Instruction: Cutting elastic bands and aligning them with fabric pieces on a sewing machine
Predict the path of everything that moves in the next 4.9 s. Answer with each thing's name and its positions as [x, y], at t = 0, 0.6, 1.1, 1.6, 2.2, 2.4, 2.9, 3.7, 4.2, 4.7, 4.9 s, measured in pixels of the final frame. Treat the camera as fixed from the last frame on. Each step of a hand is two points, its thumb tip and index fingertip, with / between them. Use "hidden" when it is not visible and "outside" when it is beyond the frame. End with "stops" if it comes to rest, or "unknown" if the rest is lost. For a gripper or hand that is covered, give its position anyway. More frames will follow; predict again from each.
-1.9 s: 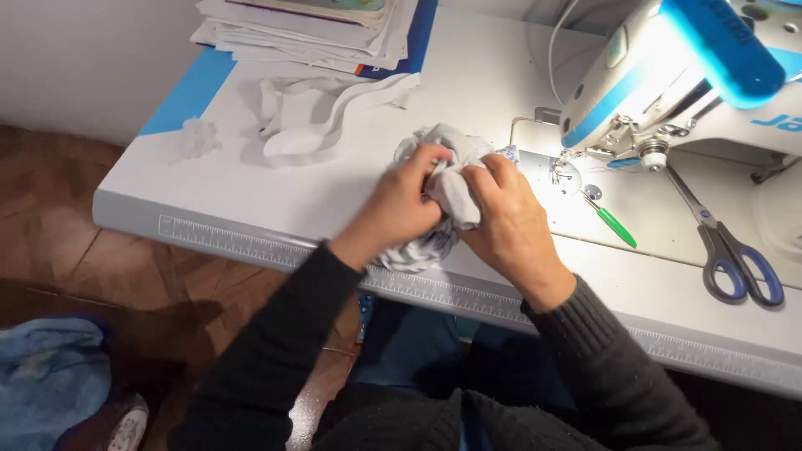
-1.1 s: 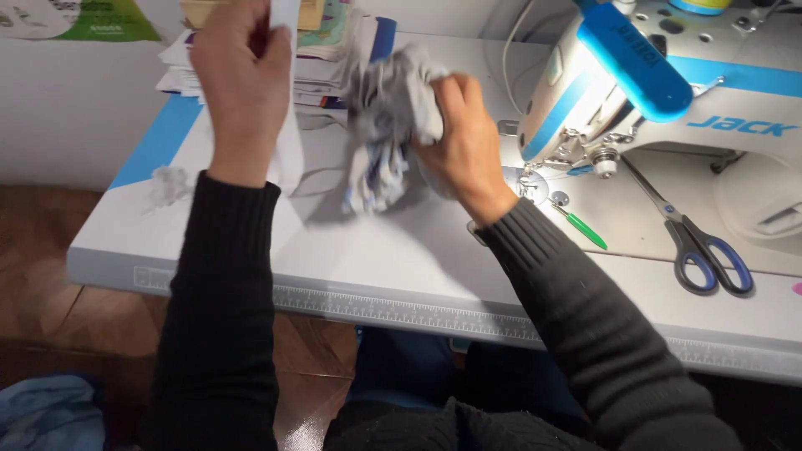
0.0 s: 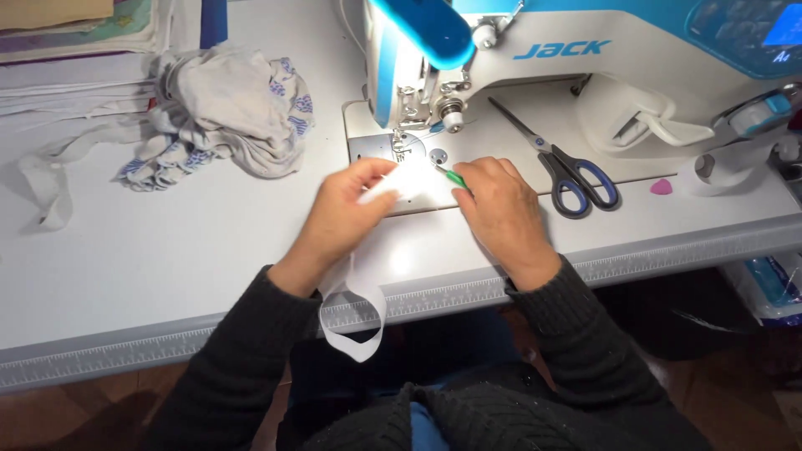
white elastic band: [360, 257] [480, 240] [520, 240] [531, 251] [429, 276] [431, 261] [418, 240] stops
green seam ripper: [456, 179] [614, 167] [629, 183] stops
left hand: [395, 198]/[403, 164] [534, 195]/[531, 173] [563, 192]/[552, 196] [523, 183]/[539, 174] [402, 224]/[396, 235] [405, 210]/[399, 220] [403, 206]/[405, 213] [412, 193]/[413, 189] [414, 199]/[415, 196] stops
right hand: [456, 193]/[453, 172] [620, 177]/[622, 161] [592, 181]/[592, 164] [578, 184]/[580, 175] [458, 204]/[453, 198] [449, 190]/[446, 186] [429, 199]/[431, 184] [427, 202]/[422, 187] [425, 203]/[419, 190] stops

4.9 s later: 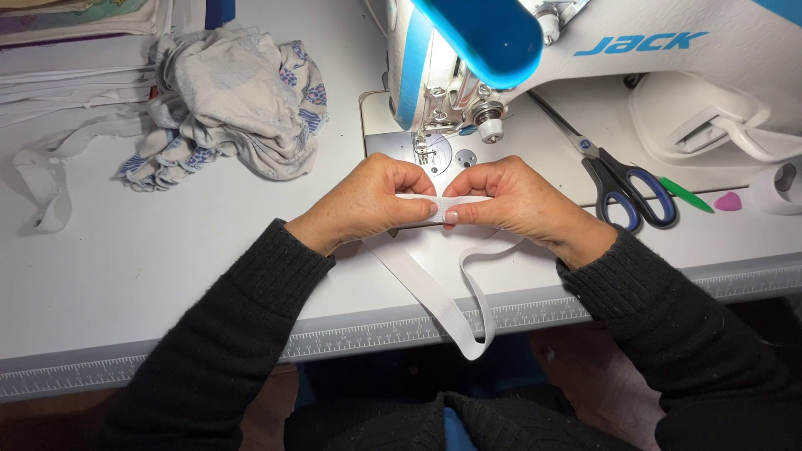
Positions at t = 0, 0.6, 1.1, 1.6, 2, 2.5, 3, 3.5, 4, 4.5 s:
white elastic band: [441, 263] [441, 248] [440, 252] [433, 243] stops
left hand: [436, 214]/[437, 211] [424, 181]/[416, 186] [414, 185]/[414, 186] [396, 189]/[404, 194] [395, 184]/[400, 189] [389, 185]/[399, 188] [390, 178]/[398, 182] [396, 179]/[402, 182] [399, 182]/[406, 183] [401, 185]/[412, 182]
right hand: [444, 221]/[439, 202] [449, 198]/[432, 186] [448, 197]/[434, 189] [447, 193]/[434, 187] [449, 178]/[444, 180] [446, 180]/[442, 180] [445, 183]/[438, 178] stops

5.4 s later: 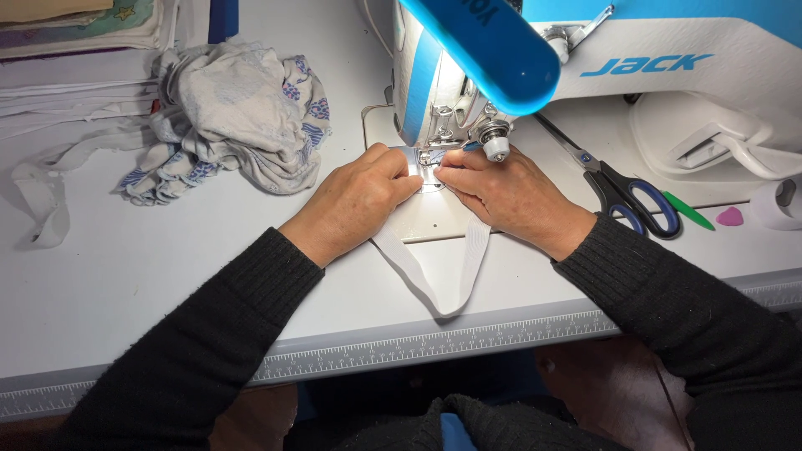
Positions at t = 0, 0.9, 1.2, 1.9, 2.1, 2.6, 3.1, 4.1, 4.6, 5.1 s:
white sewing machine reverse lever: [764, 160] [764, 160] [764, 160] [764, 160] [764, 160] [764, 160] [764, 160] [781, 168] [749, 186] [720, 199]
left hand: [403, 188]/[409, 191] [407, 186]/[417, 186] [403, 191]/[417, 188] [400, 194]/[415, 191] [400, 194]/[415, 188] [398, 191]/[412, 184] [394, 189]/[397, 198] [404, 193]/[427, 182] stops
right hand: [451, 182]/[442, 182] [450, 184]/[439, 182] [451, 180]/[445, 182] [451, 179]/[445, 182] [450, 179]/[443, 181] [470, 178]/[467, 166] [691, 196]/[733, 164] [731, 215]/[772, 182] [722, 222]/[736, 206] [714, 225]/[706, 223]

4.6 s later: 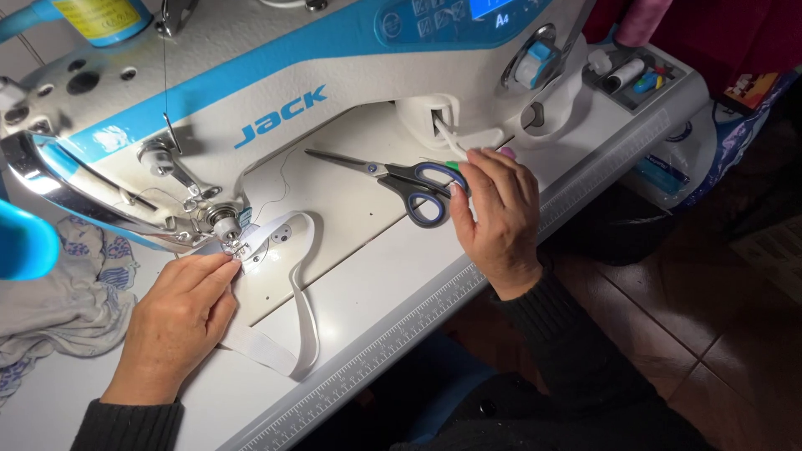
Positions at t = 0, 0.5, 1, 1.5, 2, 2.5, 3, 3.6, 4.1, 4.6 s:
white sewing machine reverse lever: [472, 140] [467, 157] [465, 155] [456, 158] stops
left hand: [219, 284]/[238, 264] [221, 283]/[237, 264] [222, 281]/[238, 263] [221, 285]/[232, 270] [221, 284]/[230, 278] [220, 286]/[228, 284] stops
right hand: [458, 182]/[461, 165] [462, 184]/[461, 183] stops

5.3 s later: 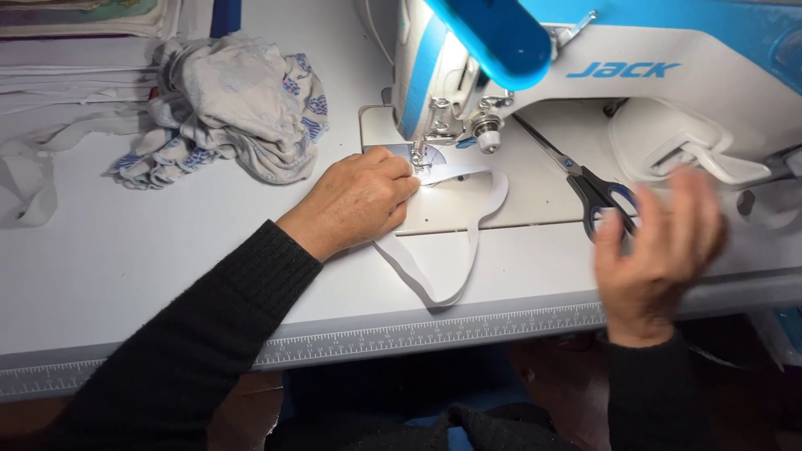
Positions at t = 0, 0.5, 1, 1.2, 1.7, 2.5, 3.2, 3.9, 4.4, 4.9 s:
white elastic band: [439, 231] [419, 242] stops
left hand: [401, 195]/[398, 198] [406, 196]/[405, 194] [404, 195]/[409, 189] [403, 195]/[410, 188] [403, 197]/[411, 192] [402, 194]/[409, 191] [401, 191]/[408, 186] stops
right hand: [616, 211]/[640, 189] [438, 216]/[432, 197] [434, 220]/[429, 202] [434, 220]/[428, 201] [435, 222]/[423, 197] [432, 218]/[422, 194] [434, 212]/[424, 192] [432, 215]/[423, 195] [430, 212]/[423, 195] [432, 207]/[427, 191]

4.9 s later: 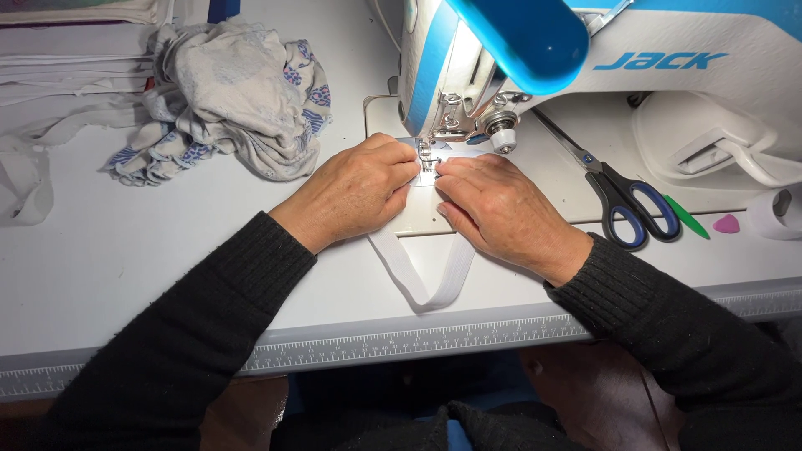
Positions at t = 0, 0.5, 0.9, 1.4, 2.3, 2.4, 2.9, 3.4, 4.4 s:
white elastic band: [424, 236] [424, 232] [425, 230] [425, 230] [436, 219] [436, 218] [430, 216] [436, 215] [437, 215]
white sewing machine reverse lever: [768, 167] [768, 167] [768, 167] [768, 167] [768, 167] [768, 167] [768, 168] [753, 178] [706, 200]
right hand: [440, 204]/[435, 186] [444, 197]/[437, 184] [444, 192]/[439, 182] [443, 191]/[438, 182] [594, 229]/[594, 200] [630, 233]/[637, 201] [734, 216]/[780, 186] [738, 219]/[765, 198] [708, 235]/[707, 228]

